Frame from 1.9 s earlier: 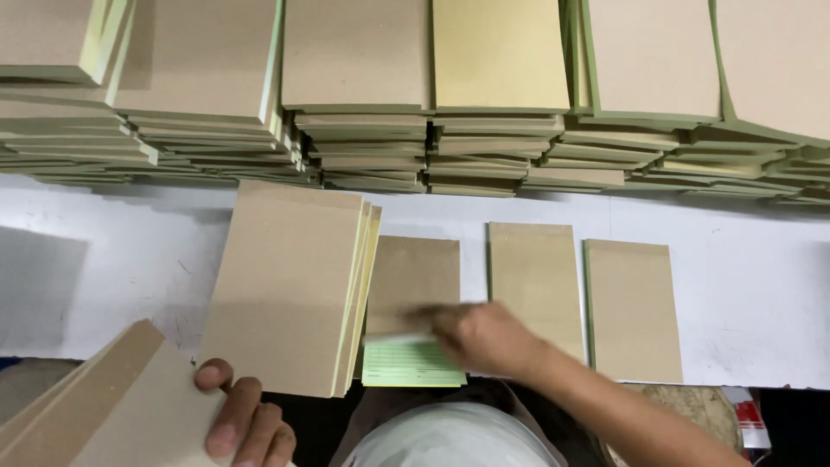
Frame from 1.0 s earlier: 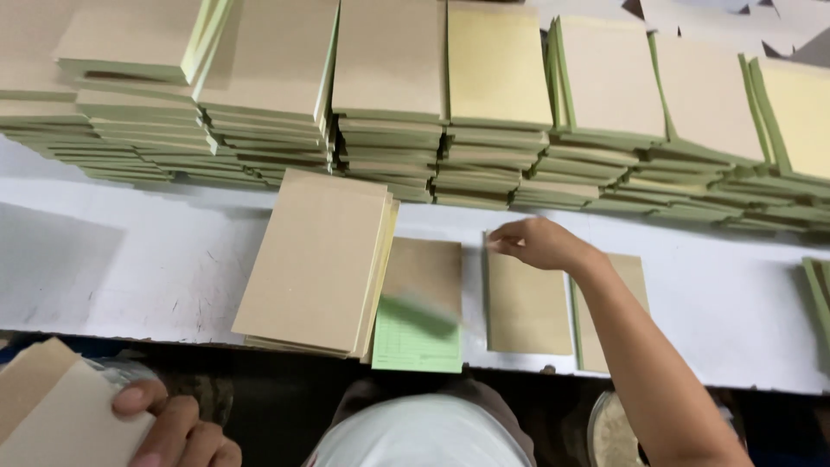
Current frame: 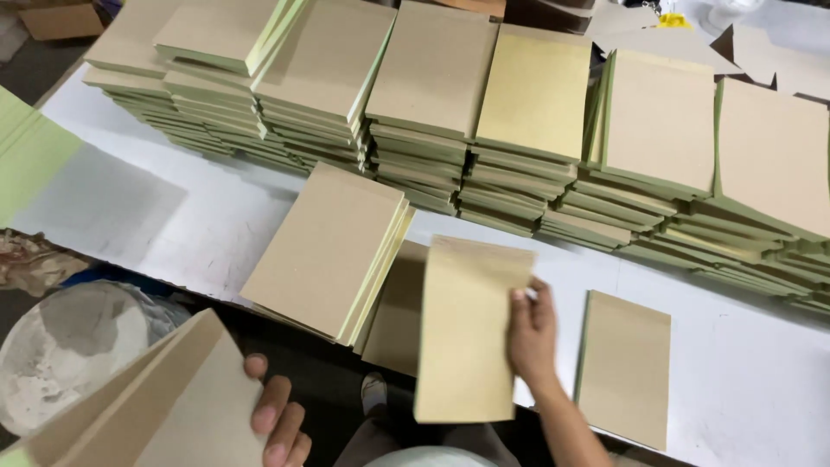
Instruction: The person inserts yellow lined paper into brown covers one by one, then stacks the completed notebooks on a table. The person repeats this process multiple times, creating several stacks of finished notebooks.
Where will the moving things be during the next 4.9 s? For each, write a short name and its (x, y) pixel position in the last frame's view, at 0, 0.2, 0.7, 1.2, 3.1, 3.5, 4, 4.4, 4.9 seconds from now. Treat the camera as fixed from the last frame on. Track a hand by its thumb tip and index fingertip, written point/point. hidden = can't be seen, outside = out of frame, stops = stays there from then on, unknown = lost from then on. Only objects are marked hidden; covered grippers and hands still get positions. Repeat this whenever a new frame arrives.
tan-covered notepad: (472, 331) (420, 308) hidden hidden hidden hidden hidden hidden hidden
bunch of brown-covered notepads: (162, 402) (305, 396) (444, 323) (434, 336) (517, 353) (514, 353) (471, 315) stops
brown-covered notepad with white pages: hidden hidden (444, 323) (437, 337) (519, 353) (516, 353) (488, 328) (488, 328) (473, 311)
brown-covered notepad with green pages: (324, 249) (324, 249) (324, 249) (324, 249) (324, 249) (327, 277) (280, 230) (289, 206) (300, 215)
left hand: (201, 377)/(262, 362) (267, 377)/(317, 336) (428, 299)/(407, 263) (481, 266)/(452, 264) (494, 342)/(493, 312) (290, 358)/(303, 315) (313, 162)/(318, 147) (322, 130)/(317, 120) (321, 135)/(318, 123)
right hand: (514, 296)/(516, 286) (465, 291)/(478, 278) (472, 378)/(483, 360) (428, 399)/(462, 378) unknown

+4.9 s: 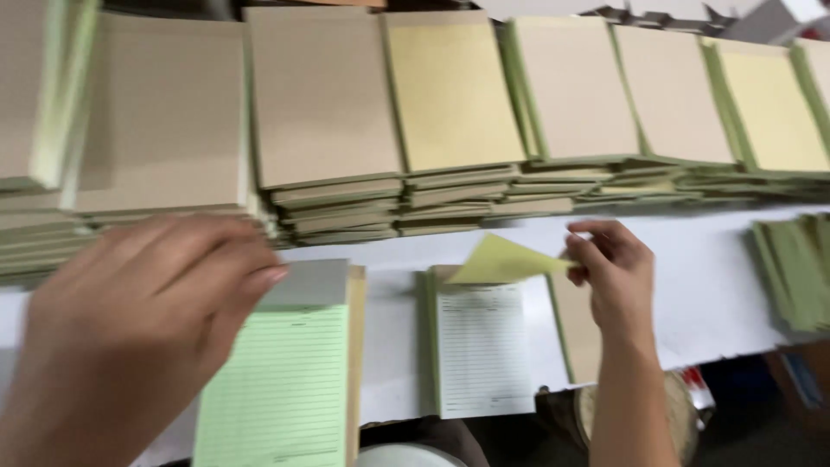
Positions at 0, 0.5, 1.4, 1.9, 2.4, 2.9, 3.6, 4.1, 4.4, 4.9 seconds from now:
brown-covered notepad with green pages: (276, 376) (286, 368) (241, 352) (252, 366) (267, 386) (291, 417) (460, 329) (668, 304) (641, 300) (675, 289)
brown-covered notepad with green pages: (577, 324) (577, 324) (591, 319) (677, 329) (660, 331) (672, 397) (672, 397) hidden hidden hidden
tan-covered notepad with yellow pages: hidden hidden hidden hidden hidden hidden (223, 374) (291, 368) (262, 370) (348, 360)
left hand: (276, 278)/(261, 261) (257, 280)/(250, 271) (203, 320)/(201, 314) unknown
right hand: (572, 239)/(573, 229) (571, 226)/(571, 220) (620, 350)/(642, 345) (667, 236)/(662, 230) (672, 271)/(664, 262) (543, 320)/(544, 302) (494, 330)/(497, 307) (616, 290)/(619, 285) (606, 296)/(612, 293) (407, 376)/(402, 334)

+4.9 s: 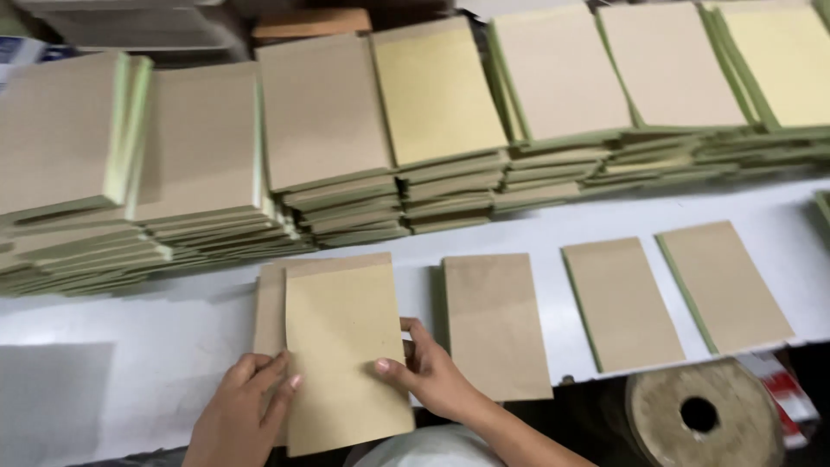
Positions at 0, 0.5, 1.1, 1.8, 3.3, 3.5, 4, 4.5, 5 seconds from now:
brown-covered notepad with white pages: (624, 304) (624, 304) (661, 282) (652, 290) (591, 298) stops
tan-covered notepad with yellow pages: (345, 353) (673, 293) outside outside hidden (640, 291) (625, 299) stops
brown-covered notepad with green pages: (270, 311) (270, 311) (270, 311) (270, 311) (320, 342) (316, 336) (295, 332) (308, 339) (414, 312)
left hand: (287, 379)/(278, 354) (466, 411)/(457, 389) (639, 299)/(635, 303) (653, 276)/(622, 234) (305, 431)/(311, 385) (290, 369)/(287, 364) (264, 240)/(244, 242) (318, 282)/(311, 236) (423, 311)/(395, 275)
right hand: (381, 359)/(384, 326) (692, 328)/(709, 306) outside outside unknown

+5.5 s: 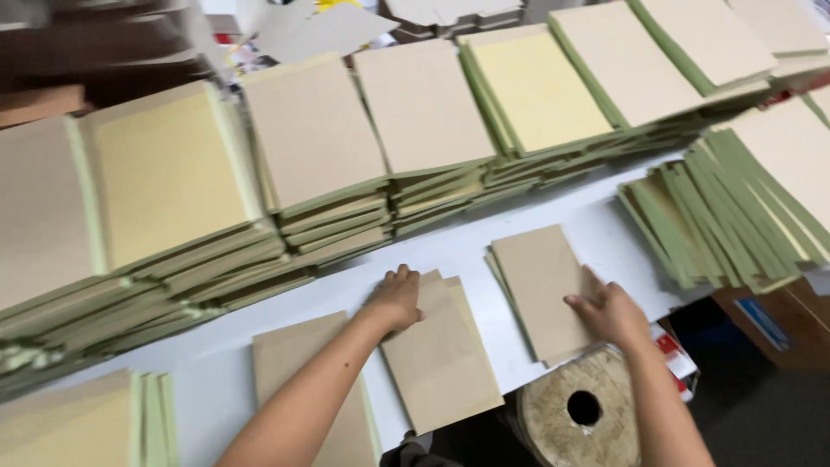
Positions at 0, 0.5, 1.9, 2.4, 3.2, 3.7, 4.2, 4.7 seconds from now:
brown-covered notepad with white pages: (432, 353) (520, 394) hidden hidden hidden hidden hidden hidden
tan-covered notepad with yellow pages: (460, 348) (539, 388) (533, 354) (412, 395) stops
brown-covered notepad with green pages: (547, 293) (571, 294) hidden hidden hidden hidden hidden hidden
yellow-covered notepad with white pages: (65, 425) (65, 425) (65, 425) (65, 425) outside outside outside outside
left hand: (423, 318)/(414, 280) (517, 353)/(502, 320) (487, 357)/(480, 298) outside outside outside outside outside
right hand: (573, 290)/(592, 265) (569, 420)/(599, 412) unknown

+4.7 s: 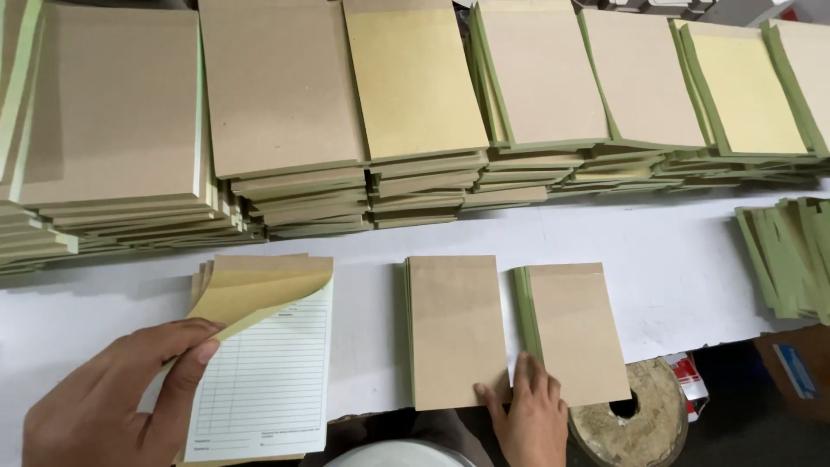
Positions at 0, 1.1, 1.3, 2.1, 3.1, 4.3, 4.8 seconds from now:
yellow-covered notepad with white pages: (262, 357) (242, 369) (224, 379) (181, 406) (243, 365) (234, 376) (229, 367)
left hand: (207, 345)/(198, 339) (207, 348)/(197, 333) (208, 364)/(196, 357) (186, 371)/(171, 364) (210, 338)/(202, 327) (208, 335)/(196, 326) (220, 373)/(219, 356)
right hand: (483, 388)/(523, 353) (510, 274)/(505, 260) (471, 369)/(477, 339) (469, 376)/(514, 354) (512, 230)/(507, 212) (515, 246)/(513, 227) (472, 340)/(473, 319)

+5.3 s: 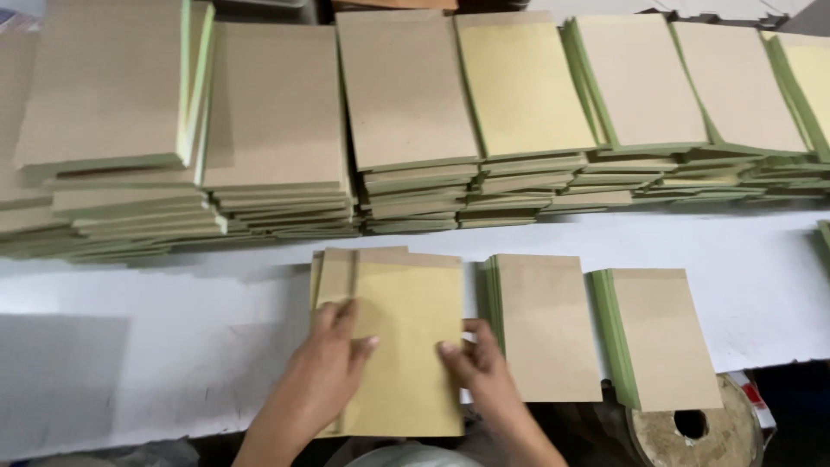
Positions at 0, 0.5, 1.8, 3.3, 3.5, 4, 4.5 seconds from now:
tan-covered notepad with yellow pages: (663, 339) (663, 339) (663, 339) (663, 339) (663, 339) (663, 339) (718, 326)
yellow-covered notepad with white pages: (405, 345) (549, 342) (573, 335) hidden hidden hidden hidden
tan-covered notepad with white pages: (336, 279) (362, 352) (482, 327) (547, 343) stops
yellow-covered notepad: hidden hidden (362, 345) (402, 363) (424, 364) (681, 391) outside
left hand: (377, 343)/(354, 304) (390, 363)/(381, 354) (376, 435)/(390, 404) (359, 377)/(339, 340) (377, 375)/(366, 340) (593, 401)/(583, 385) (721, 351)/(709, 347)
right hand: (450, 343)/(453, 331) (581, 345)/(604, 322) (523, 325)/(537, 311) (427, 356)/(427, 342) (452, 362)/(454, 345) (727, 409)/(728, 381) outside

